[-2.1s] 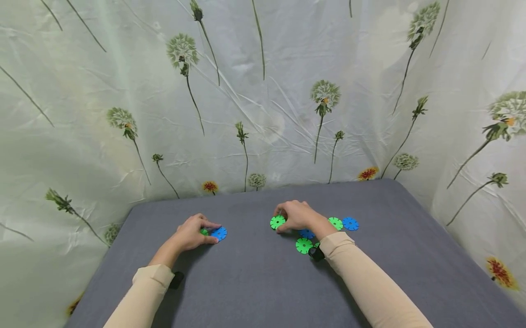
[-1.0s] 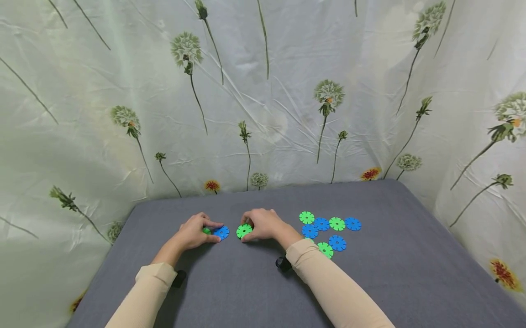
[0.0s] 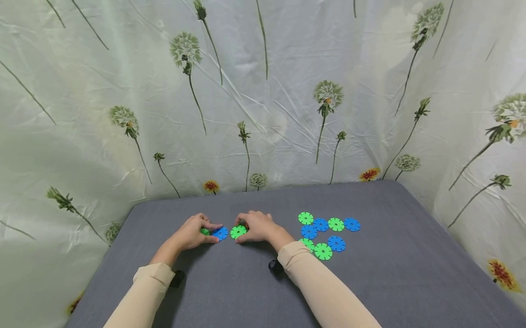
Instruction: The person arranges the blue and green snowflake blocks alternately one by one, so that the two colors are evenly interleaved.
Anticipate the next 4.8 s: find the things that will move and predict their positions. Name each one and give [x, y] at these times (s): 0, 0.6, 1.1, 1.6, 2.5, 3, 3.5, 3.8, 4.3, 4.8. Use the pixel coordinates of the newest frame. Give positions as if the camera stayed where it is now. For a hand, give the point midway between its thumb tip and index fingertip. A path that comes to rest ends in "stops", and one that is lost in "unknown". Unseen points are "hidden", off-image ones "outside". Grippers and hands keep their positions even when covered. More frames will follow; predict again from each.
left hand: [218, 235] [218, 234] [218, 235] [218, 235] [218, 235] [218, 236] [220, 232] [226, 230] [232, 232] [234, 234]
right hand: [232, 236] [231, 236] [231, 236] [231, 237] [237, 232] [259, 225] [284, 227] [299, 232] [306, 235] [306, 235]

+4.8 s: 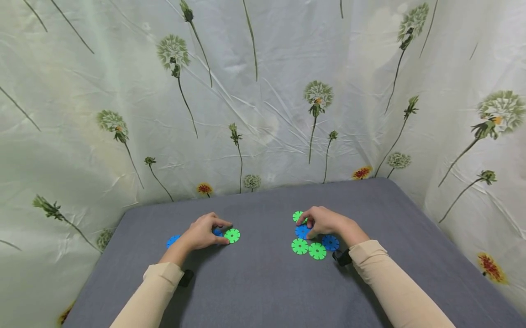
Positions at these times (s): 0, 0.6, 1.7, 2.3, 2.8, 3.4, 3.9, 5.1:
blue snowflake block: [302, 231] [303, 231] [303, 228] [287, 222] [272, 224] [257, 232] [251, 234] [248, 234]
right hand: [300, 235] [299, 234] [301, 231] [284, 225] [270, 227] [253, 234] [246, 235] [245, 235]

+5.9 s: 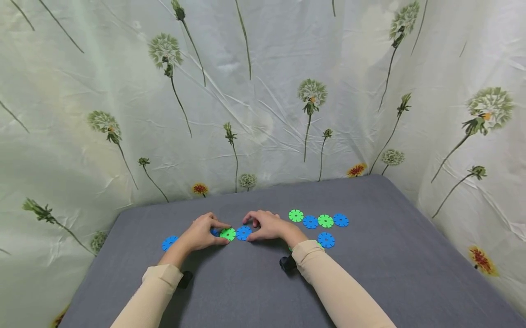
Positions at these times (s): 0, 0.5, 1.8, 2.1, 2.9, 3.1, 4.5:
green snowflake block: [295, 245] [295, 245] [296, 244] [296, 245] [293, 246] [292, 245] [284, 235]
left hand: [227, 236] [228, 234] [242, 235] stops
right hand: [241, 233] [260, 228] [291, 251] [292, 252] [289, 251] [289, 251] [281, 239]

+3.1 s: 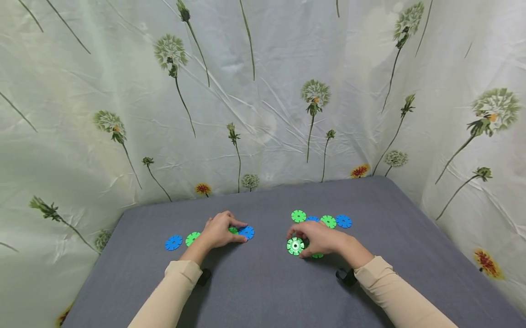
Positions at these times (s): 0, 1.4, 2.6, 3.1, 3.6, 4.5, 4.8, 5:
green snowflake block: [295, 245] [287, 235] [270, 229] [266, 230] [263, 230] stops
right hand: [291, 252] [284, 240] [266, 232] [262, 233] [258, 234] stops

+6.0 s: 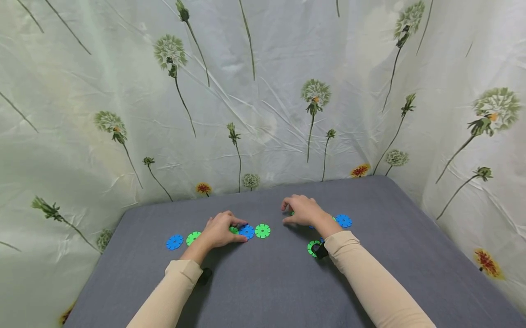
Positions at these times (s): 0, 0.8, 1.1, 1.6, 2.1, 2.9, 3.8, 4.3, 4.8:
left hand: [245, 233] [248, 232] [255, 233] [261, 234] stops
right hand: [280, 219] [294, 218] [294, 216] [297, 212] [300, 210] [312, 224] [309, 223] [309, 225] [304, 225]

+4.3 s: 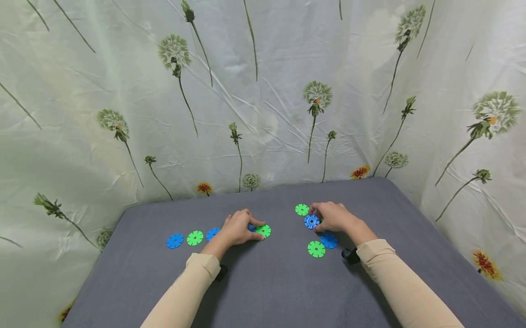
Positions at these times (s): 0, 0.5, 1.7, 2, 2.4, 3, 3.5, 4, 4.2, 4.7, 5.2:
blue snowflake block: [311, 221] [307, 222] [286, 228] [282, 229] stops
left hand: [262, 233] [262, 233] [262, 232] [262, 232] [262, 232] [263, 233] [264, 232] [272, 231] [275, 231] stops
right hand: [310, 225] [305, 225] [283, 232] [280, 233] [278, 233] [276, 234] [286, 222] [300, 213] stops

